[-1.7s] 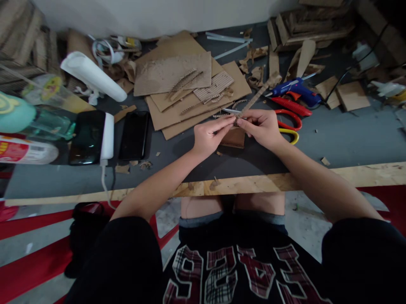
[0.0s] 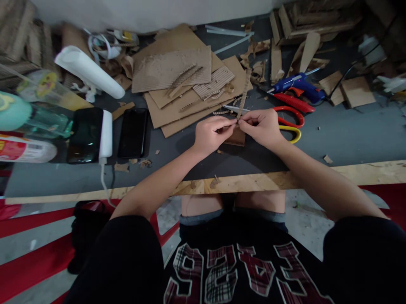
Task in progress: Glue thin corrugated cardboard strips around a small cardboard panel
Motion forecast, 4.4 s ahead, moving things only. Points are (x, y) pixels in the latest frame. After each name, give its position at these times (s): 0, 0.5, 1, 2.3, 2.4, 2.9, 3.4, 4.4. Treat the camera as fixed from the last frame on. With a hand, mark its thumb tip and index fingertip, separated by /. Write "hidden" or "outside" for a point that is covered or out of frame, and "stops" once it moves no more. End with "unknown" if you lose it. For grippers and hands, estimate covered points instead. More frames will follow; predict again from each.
thin corrugated cardboard strip: (244, 95) (240, 100) (249, 101) (240, 121) (236, 119) (224, 113) (231, 113) (230, 109)
left hand: (234, 126)/(238, 123) (234, 127)/(238, 125) (233, 125)/(234, 124) (236, 129)/(236, 131) (231, 125)/(230, 129) (200, 111)/(206, 126) (223, 114)/(223, 118) (217, 112)/(221, 109)
right hand: (240, 123)/(238, 126) (240, 126)/(238, 129) (237, 120)/(241, 123) (244, 114)/(239, 98) (245, 114)/(241, 94) (240, 115)/(240, 106) (239, 119)/(235, 112) (241, 115)/(234, 107)

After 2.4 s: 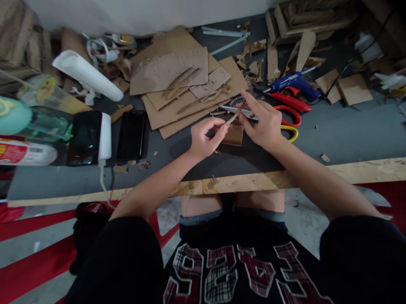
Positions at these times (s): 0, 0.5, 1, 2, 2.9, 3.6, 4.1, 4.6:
thin corrugated cardboard strip: (233, 119) (221, 114) (227, 113) (226, 110) (229, 105) (224, 98) stops
left hand: (227, 125)/(227, 129) (196, 112)/(203, 127) (219, 115)/(219, 118) (213, 113)/(217, 110) (224, 129)/(231, 117) (225, 125)/(231, 113) stops
right hand: (241, 114)/(236, 94) (236, 116)/(237, 107) (235, 120)/(232, 112) (238, 115)/(231, 108) (231, 133)/(229, 123) (228, 133)/(227, 129) (229, 133)/(228, 130) (233, 128)/(229, 129)

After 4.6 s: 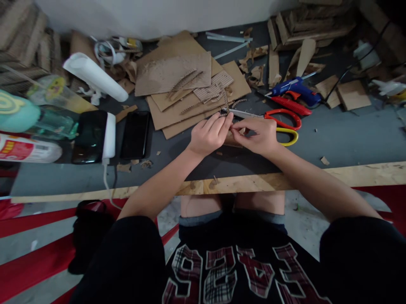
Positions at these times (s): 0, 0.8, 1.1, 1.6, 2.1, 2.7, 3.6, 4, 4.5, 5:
thin corrugated cardboard strip: (226, 101) (221, 94) (220, 96) (233, 97) (238, 113) (231, 119) (232, 113) (223, 105) (189, 101) (210, 116)
left hand: (226, 126)/(233, 115) (231, 129)/(230, 127) (229, 128)/(231, 128) (230, 127)/(230, 128) (236, 135)/(233, 136) (232, 132)/(226, 134) (192, 104)/(212, 116) (178, 89)/(190, 111) (183, 91)/(187, 109) (227, 134)/(227, 135)
right hand: (235, 130)/(231, 131) (237, 126)/(235, 129) (238, 126)/(235, 128) (238, 129)/(235, 129) (240, 136)/(241, 137) (250, 130)/(256, 136) (282, 108)/(274, 118) (299, 95)/(292, 110) (315, 87)/(316, 94) (240, 126)/(232, 118)

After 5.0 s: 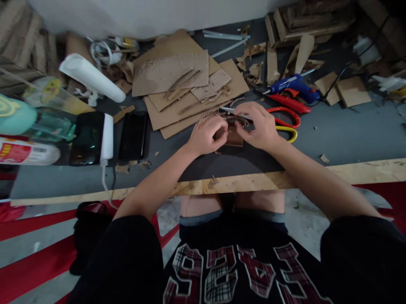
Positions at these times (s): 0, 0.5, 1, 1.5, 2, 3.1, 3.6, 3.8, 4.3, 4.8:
thin corrugated cardboard strip: (208, 116) (219, 124) (222, 129) (233, 115) (232, 113) (245, 104) (245, 103) (245, 103) (245, 100) (243, 97)
thin corrugated cardboard strip: (185, 83) (185, 83) (185, 83) (185, 83) (185, 83) (185, 88) (186, 83) (214, 88) (214, 80) (224, 115)
left hand: (225, 133)/(225, 134) (223, 149)/(223, 152) (228, 158)/(226, 158) unknown
right hand: (238, 125)/(230, 117) (233, 130)/(225, 125) (231, 138)/(222, 133) (236, 133)/(236, 132) (234, 125)/(237, 128) (241, 121)/(242, 120) (239, 126)/(236, 124) (239, 128)/(237, 124) (254, 103)/(246, 97) (242, 115)/(236, 107)

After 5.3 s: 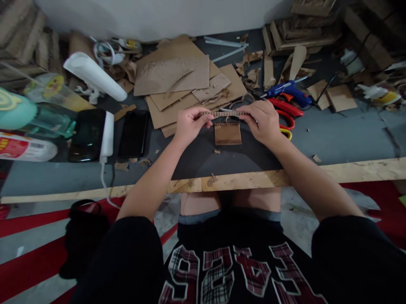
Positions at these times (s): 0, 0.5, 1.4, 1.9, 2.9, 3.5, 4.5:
thin corrugated cardboard strip: (226, 113) (225, 110) (225, 109) (224, 109) (223, 103) (225, 106) (204, 116)
left hand: (215, 115)/(213, 117) (215, 114)/(212, 109) (204, 103)/(209, 103) (202, 104)/(201, 116) (200, 103)/(201, 101) (201, 103)/(201, 103) (227, 122)/(226, 124)
right hand: (239, 116)/(234, 111) (240, 115)/(237, 110) (242, 112)/(237, 110) (250, 106)/(239, 100) (244, 109)/(242, 102) (250, 103)/(245, 108) (231, 124)/(229, 122)

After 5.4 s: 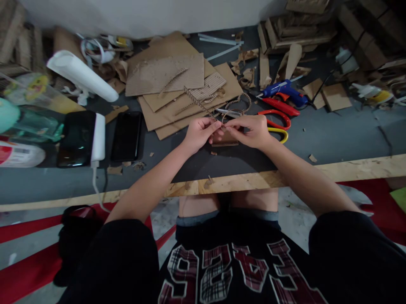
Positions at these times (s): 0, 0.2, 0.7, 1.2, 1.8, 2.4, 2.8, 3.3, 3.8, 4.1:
thin corrugated cardboard strip: (202, 106) (202, 106) (205, 105) (205, 104) (203, 112) (236, 103) (226, 112) (221, 118) (225, 115) (225, 108)
left hand: (223, 122)/(222, 127) (223, 122)/(223, 128) (224, 123)/(222, 130) (226, 124)/(222, 130) (229, 136)/(217, 134) (223, 130)/(224, 130) (228, 136)/(226, 137) (230, 138)/(227, 139) (229, 139)/(222, 130) (226, 129)/(223, 127)
right hand: (228, 128)/(224, 128) (227, 129)/(224, 129) (226, 129)/(224, 129) (228, 128)/(224, 129) (227, 132)/(227, 133) (229, 129)/(227, 130) (235, 134)/(233, 136) (239, 130)/(243, 136) (225, 132)/(225, 134) (226, 130)/(226, 130)

